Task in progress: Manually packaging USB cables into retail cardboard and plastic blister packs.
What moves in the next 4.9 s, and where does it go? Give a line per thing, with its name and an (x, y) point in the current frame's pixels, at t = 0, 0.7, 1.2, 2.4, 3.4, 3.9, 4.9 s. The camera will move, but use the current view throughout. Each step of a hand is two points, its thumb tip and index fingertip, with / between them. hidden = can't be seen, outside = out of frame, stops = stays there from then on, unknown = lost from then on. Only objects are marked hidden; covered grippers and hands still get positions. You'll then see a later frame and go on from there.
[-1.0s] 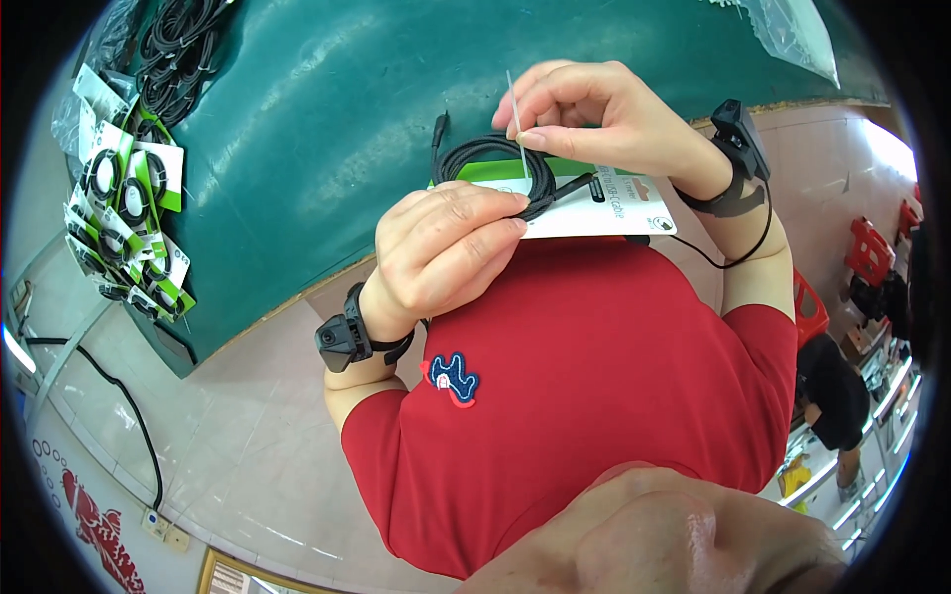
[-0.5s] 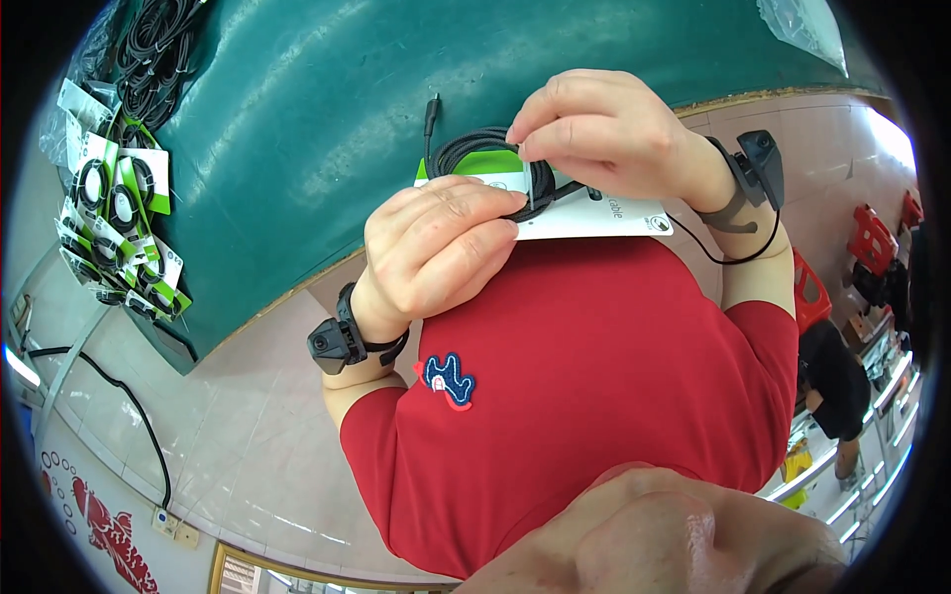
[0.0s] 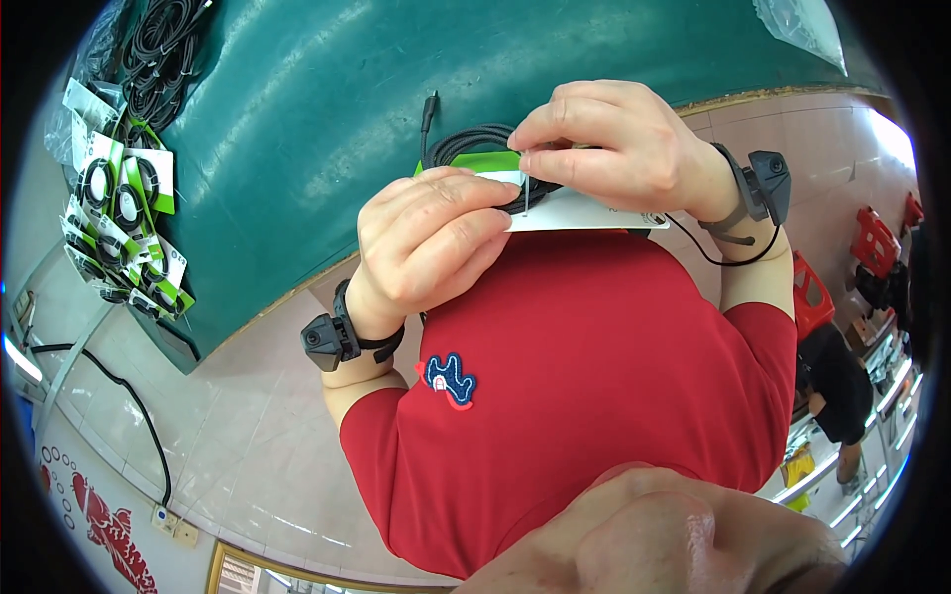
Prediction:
green and white cardboard backing card: (553, 202) (549, 202) (545, 197) (484, 90) (527, 93) (528, 90) (524, 116)
coiled black USB cable: (487, 160) (483, 158) (476, 153) (425, 89) (461, 92) (459, 90) (488, 118)
white zip tie: (528, 186) (523, 187) (522, 201) (472, 139) (503, 138) (497, 145) (528, 152)
left hand: (496, 220)/(496, 215) (495, 216)/(493, 212) (494, 207)/(492, 204) (434, 125)/(414, 126) (468, 141)/(453, 136) (466, 139)/(446, 135) (507, 173)/(514, 160)
right hand: (557, 172)/(545, 153) (557, 180)/(541, 163) (553, 187)/(538, 173) (541, 205)/(523, 188) (519, 165)/(511, 152) (513, 164)/(504, 151) (577, 178)/(565, 167)

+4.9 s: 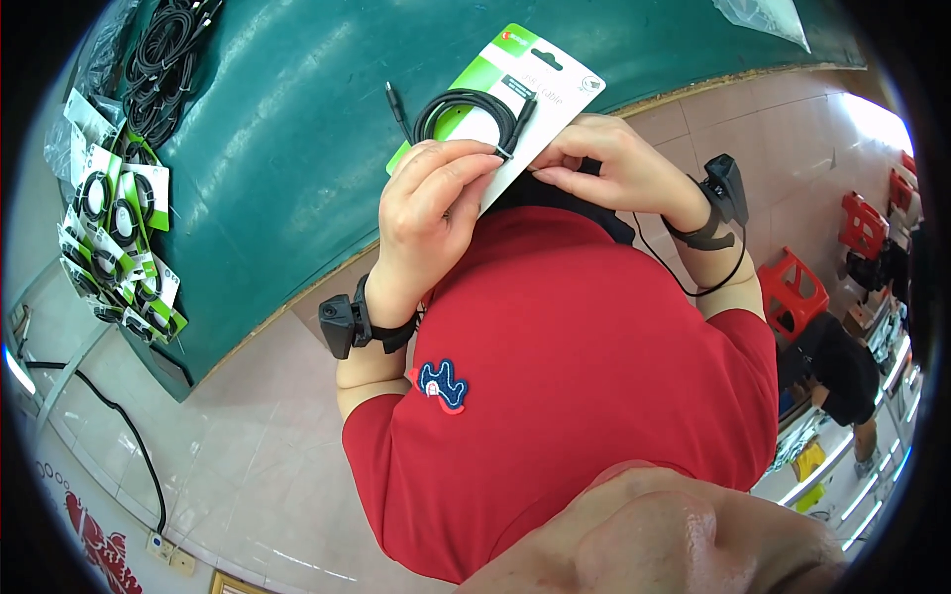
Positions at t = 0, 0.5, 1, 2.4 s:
green and white cardboard backing card: (498, 122) (476, 135) (482, 139) (497, 160)
coiled black USB cable: (465, 125) (469, 135) (474, 140) (497, 157)
white zip tie: (504, 154) (503, 172) (501, 171) (520, 185)
left hand: (485, 176)/(491, 161) (487, 188)/(495, 184) (453, 145)/(449, 129) (460, 155)/(443, 129)
right hand: (552, 177)/(540, 167) (530, 166)/(515, 152) (528, 171)/(519, 158) (494, 129)/(482, 117)

